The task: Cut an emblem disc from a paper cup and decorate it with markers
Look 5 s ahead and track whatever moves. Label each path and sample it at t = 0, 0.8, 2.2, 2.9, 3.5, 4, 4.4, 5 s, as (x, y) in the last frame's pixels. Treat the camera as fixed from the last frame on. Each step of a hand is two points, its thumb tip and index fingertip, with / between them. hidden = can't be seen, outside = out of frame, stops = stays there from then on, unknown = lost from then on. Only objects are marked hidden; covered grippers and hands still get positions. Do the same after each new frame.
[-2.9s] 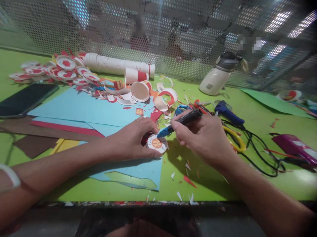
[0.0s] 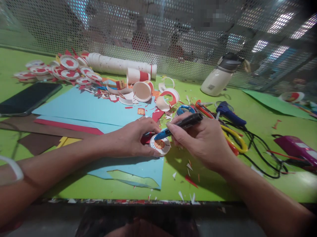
black marker with blue tip: (179, 127) (189, 124) (180, 132) (194, 119) (183, 124) (178, 126) (178, 127) (176, 132)
right hand: (168, 126)/(172, 136) (174, 119)/(183, 128) (162, 131)/(177, 142) (186, 106)/(182, 118) (173, 127)/(172, 128) (168, 129)/(168, 128) (168, 131)/(167, 130) (161, 135)/(166, 138)

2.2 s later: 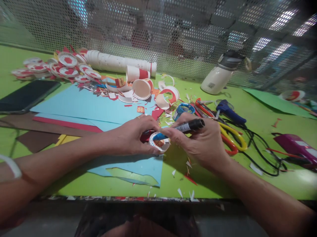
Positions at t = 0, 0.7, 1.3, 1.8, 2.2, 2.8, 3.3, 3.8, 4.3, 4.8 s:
black marker with blue tip: (179, 130) (193, 116) (182, 121) (178, 124) (178, 124) (176, 130) (182, 124) (181, 123) (180, 124) (179, 126)
right hand: (161, 129)/(177, 139) (186, 103)/(182, 115) (172, 125)/(171, 125) (168, 126)/(167, 125) (168, 128)/(166, 128) (160, 133)/(165, 135) (166, 125)/(175, 133) (167, 122)/(176, 132) (165, 124)/(174, 132) (165, 124)/(176, 136)

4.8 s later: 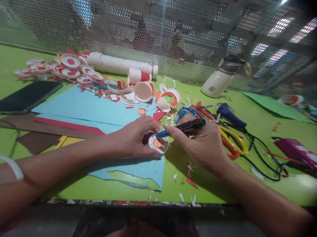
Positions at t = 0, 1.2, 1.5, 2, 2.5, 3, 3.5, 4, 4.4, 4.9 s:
black marker with blue tip: (181, 129) (194, 122) (188, 123) (181, 125) (180, 126) (178, 133) (189, 123) (184, 127) (182, 128) (181, 128)
right hand: (167, 127)/(178, 139) (180, 115)/(179, 123) (178, 126)/(174, 125) (172, 128)/(172, 130) (169, 129)/(169, 131) (164, 135)/(170, 140) (174, 122)/(182, 137) (171, 126)/(178, 138) (169, 127)/(176, 137) (168, 128)/(175, 136)

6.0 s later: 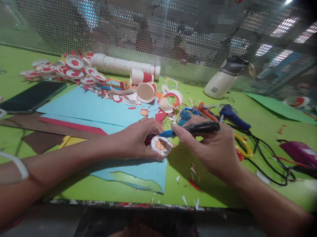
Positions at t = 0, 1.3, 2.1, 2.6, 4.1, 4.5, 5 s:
black marker with blue tip: (188, 130) (185, 129) (183, 132) (184, 131) (229, 90) (209, 94) (198, 104)
left hand: (163, 158)/(160, 141) (162, 157)/(163, 141) (163, 157)/(163, 140) (163, 158)/(162, 141) (162, 159)/(163, 139) (162, 159)/(165, 135) (163, 158)/(167, 139)
right hand: (174, 128)/(184, 141) (171, 129)/(172, 132) (168, 131)/(170, 135) (168, 131)/(170, 135) (218, 87)/(214, 93) (205, 86)/(206, 99) (188, 104)/(199, 116)

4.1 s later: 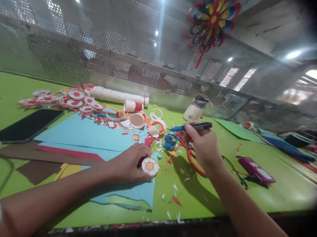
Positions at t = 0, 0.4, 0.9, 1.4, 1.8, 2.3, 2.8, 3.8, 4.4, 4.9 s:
black marker with blue tip: (191, 127) (183, 126) (177, 132) (181, 132) (197, 124) (170, 149) (168, 151) stops
right hand: (185, 125)/(184, 128) (180, 121)/(182, 129) (170, 132)/(178, 141) (174, 130)/(179, 138) (194, 118)/(190, 124) (160, 150)/(164, 151) (158, 153)/(161, 153) (156, 152)/(161, 156) (158, 150)/(164, 154) (158, 152)/(162, 155)

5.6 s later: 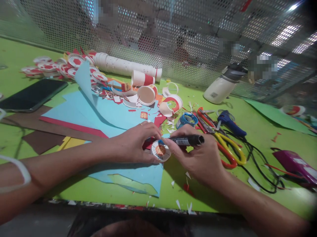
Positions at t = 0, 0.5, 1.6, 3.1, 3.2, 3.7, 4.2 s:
black marker with blue tip: (181, 141) (189, 135) (184, 135) (184, 135) (184, 135) (182, 140) (188, 136)
right hand: (165, 141)/(172, 145) (172, 134)/(178, 140) (168, 134)/(174, 139) (169, 135)/(174, 139) (170, 136)/(174, 139) (167, 140)/(171, 144) (170, 135)/(176, 139)

